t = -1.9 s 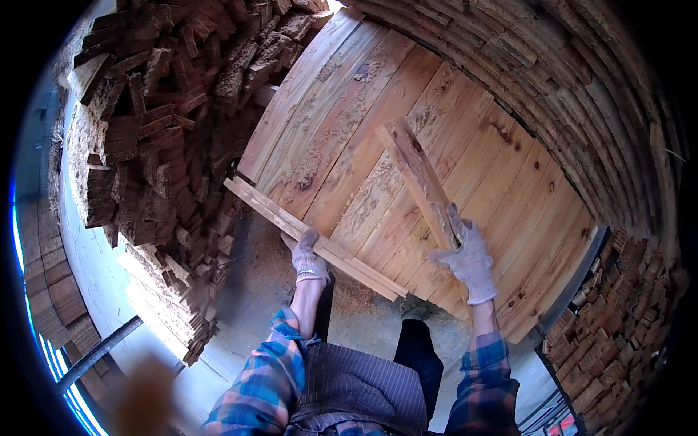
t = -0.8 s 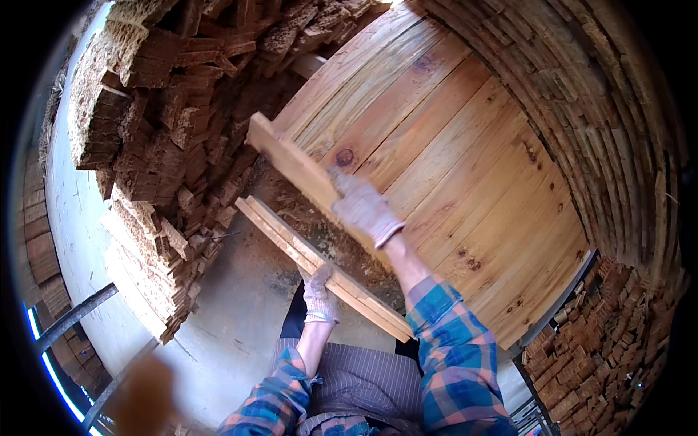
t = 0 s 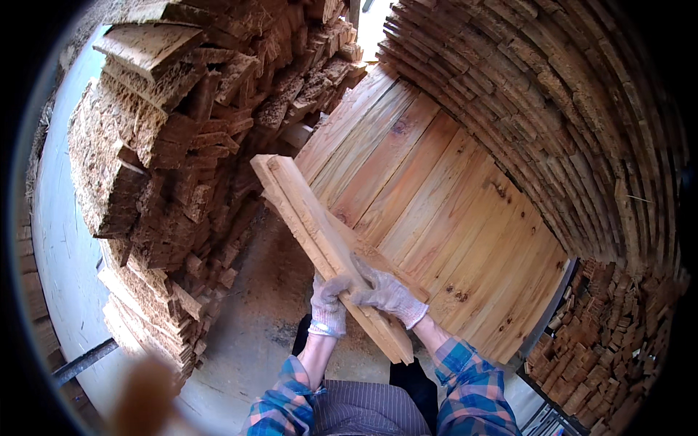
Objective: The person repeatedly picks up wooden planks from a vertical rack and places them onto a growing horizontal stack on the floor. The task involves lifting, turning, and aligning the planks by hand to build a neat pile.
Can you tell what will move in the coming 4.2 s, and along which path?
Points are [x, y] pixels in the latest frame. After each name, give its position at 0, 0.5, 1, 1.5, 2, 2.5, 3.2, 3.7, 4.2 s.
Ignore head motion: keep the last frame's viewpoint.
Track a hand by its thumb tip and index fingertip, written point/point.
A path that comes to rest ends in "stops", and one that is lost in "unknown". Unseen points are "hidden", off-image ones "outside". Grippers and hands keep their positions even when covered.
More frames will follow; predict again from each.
pale wooden plank: [336, 253] [425, 136] [443, 143] stops
pale wooden plank: [322, 259] [328, 213] [337, 164] [336, 127] [330, 136] stops
left hand: [338, 276]/[333, 263] [346, 226]/[323, 201] [354, 182]/[321, 143] [348, 147]/[331, 105] [368, 159]/[344, 110] [194, 292]/[164, 259] outside outside [125, 1]/outside
right hand: [351, 302]/[357, 254] [436, 159]/[436, 136] [427, 218]/[443, 195] [424, 225]/[441, 202] [423, 223]/[441, 200] [403, 235]/[419, 180] unknown

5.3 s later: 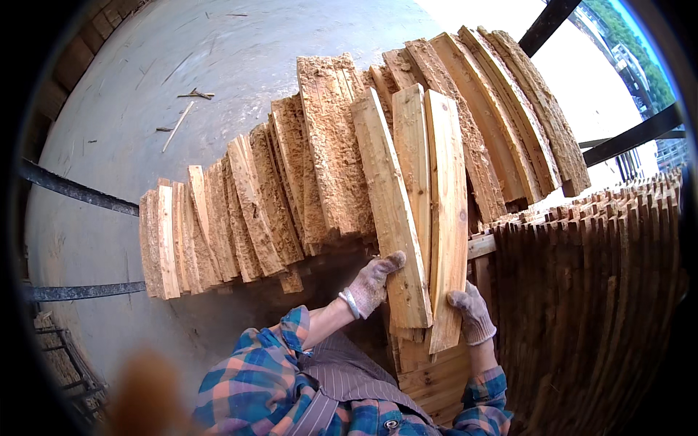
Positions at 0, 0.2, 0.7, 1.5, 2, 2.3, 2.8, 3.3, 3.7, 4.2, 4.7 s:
bundle of broad wooden planks: [414, 213] [407, 225] [528, 292] [451, 318] [440, 314] [440, 317] [434, 307] [441, 297] stops
bundle of sawdust-covered planks: [333, 142] [333, 142] [333, 142] [333, 142] [333, 142] [333, 142] [333, 142] [333, 142] [333, 142] [333, 140] [307, 147]
left hand: [391, 258]/[401, 255] [391, 282]/[394, 268] [451, 334]/[461, 313] [425, 319]/[425, 313] [417, 306]/[416, 292] [423, 316]/[434, 286] [429, 264]/[426, 238] [421, 259]/[415, 241] [422, 303]/[413, 275] [305, 197]/[288, 183] [286, 216]/[276, 200]
right hand: [451, 294]/[444, 277] [439, 266]/[433, 254] [476, 350]/[483, 344] [436, 342]/[438, 342] [432, 337]/[431, 338] [423, 337]/[430, 343] [427, 344]/[437, 346] [430, 334]/[438, 336] [436, 326]/[450, 324] [369, 247]/[396, 220] [334, 221]/[352, 201]

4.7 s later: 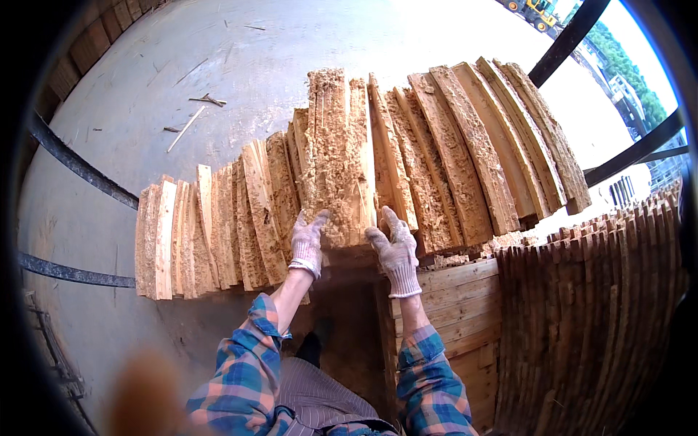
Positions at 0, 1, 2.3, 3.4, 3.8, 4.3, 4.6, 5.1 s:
bundle of sawdust-covered planks: [340, 158] [388, 385] [353, 404] [456, 350] [457, 351] [454, 353] [450, 354] [448, 352]
smooth wooden plank: hidden hidden hidden [473, 391] [485, 398] stops
knotty wooden plank: hidden hidden hidden [413, 337] [413, 337] [436, 352] [424, 418] [410, 423]
left hand: [316, 221]/[305, 206] [347, 398]/[347, 376] [329, 408]/[324, 400] [423, 354]/[429, 328] [427, 353]/[432, 332] [432, 360]/[433, 331] [433, 359]/[431, 331] [432, 352]/[436, 329]
right hand: [371, 228]/[388, 211] [391, 411]/[398, 373] [350, 399]/[349, 387] [453, 418]/[470, 406] [485, 407]/[492, 396] [428, 367]/[453, 364] outside/[435, 424] [415, 432]/[417, 421]

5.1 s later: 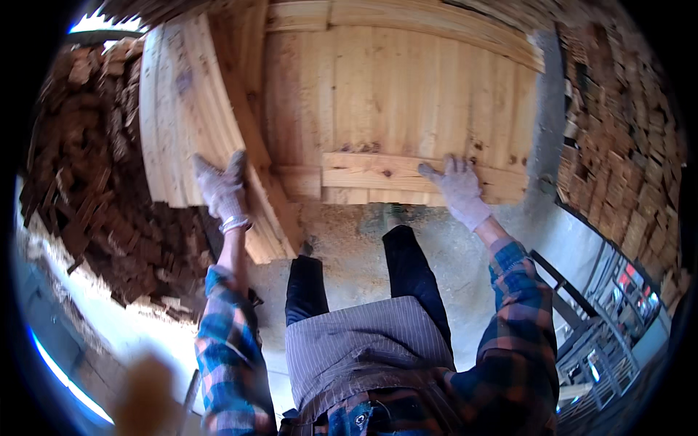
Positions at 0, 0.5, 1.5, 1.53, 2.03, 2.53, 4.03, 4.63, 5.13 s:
bundle of sawdust-covered planks: [229, 136] [227, 128] [200, 167] [201, 170] [196, 166] stops
knotty wooden plank: [423, 177] [470, 183] stops
bundle of planks with a dark knot: hidden hidden [145, 299] [145, 299] [145, 299] [163, 316] [179, 319] [191, 338] [350, 121]
left hand: [241, 154]/[194, 158] [252, 151]/[204, 158] [231, 223]/[214, 215] [234, 232]/[217, 226] [182, 324]/[185, 318] [201, 313]/[199, 306] [206, 321]/[206, 312] [254, 353]/[249, 337] [327, 132]/[317, 124]
right hand: [445, 178]/[425, 164] [372, 182]/[373, 144] [222, 163]/[202, 130] [223, 162]/[204, 131] [176, 294]/[168, 272] [170, 313]/[164, 293] [200, 308]/[202, 294] [255, 357]/[244, 319] [415, 133]/[418, 121]

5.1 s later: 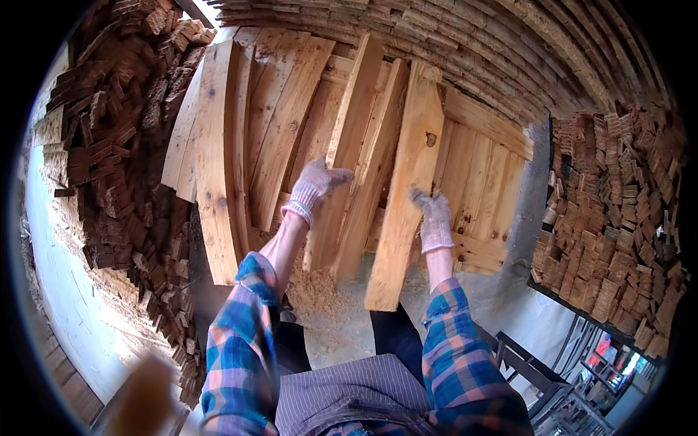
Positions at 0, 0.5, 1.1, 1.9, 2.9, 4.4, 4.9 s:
bundle of sawdust-covered planks: [218, 158] [218, 158] [218, 158] [218, 158] [228, 163] [271, 200] [267, 196]
bundle of planks with a dark knot: [376, 169] [370, 154] [353, 147] [370, 144] [317, 157] stops
long pale wooden plank: hidden hidden hidden hidden hidden [274, 129] [300, 55]
left hand: [352, 175]/[342, 167] [302, 177]/[282, 150] [312, 179]/[294, 151] [293, 210]/[301, 213] [227, 272]/[249, 262] [300, 231]/[307, 216] [301, 226]/[305, 214]
right hand: [422, 196]/[426, 187] [409, 181]/[407, 178] [390, 162]/[396, 156] [421, 159]/[437, 144] [255, 194]/[278, 164] [330, 183]/[337, 113] [331, 76]/[313, 38]

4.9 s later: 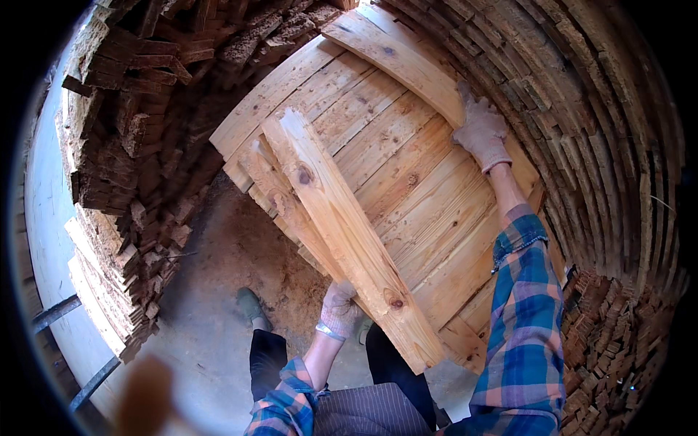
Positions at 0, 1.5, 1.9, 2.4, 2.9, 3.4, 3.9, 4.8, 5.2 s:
bundle of sawdust-covered planks: [338, 234] [189, 287] [45, 158] [55, 149] [55, 149] [55, 149] [55, 149] [55, 149] hidden
bundle of rough-edged planks: hidden [99, 307] [99, 307] [99, 307] [102, 313] [96, 312] [99, 292] [183, 369] [275, 341]
left hand: [354, 279]/[361, 265] [237, 355]/[247, 318] [63, 278]/[71, 234] [160, 375]/[165, 375] [123, 349]/[136, 351] [112, 346]/[123, 344] [110, 320]/[117, 324] [240, 401]/[254, 391] [270, 343]/[283, 342]
right hand: [461, 136]/[465, 84] [285, 395]/[299, 320] [70, 212]/[83, 149] [96, 286]/[74, 251] [122, 332]/[110, 311] [105, 322]/[105, 301] [115, 285]/[118, 281] [220, 381]/[236, 362] [308, 317]/[307, 319]

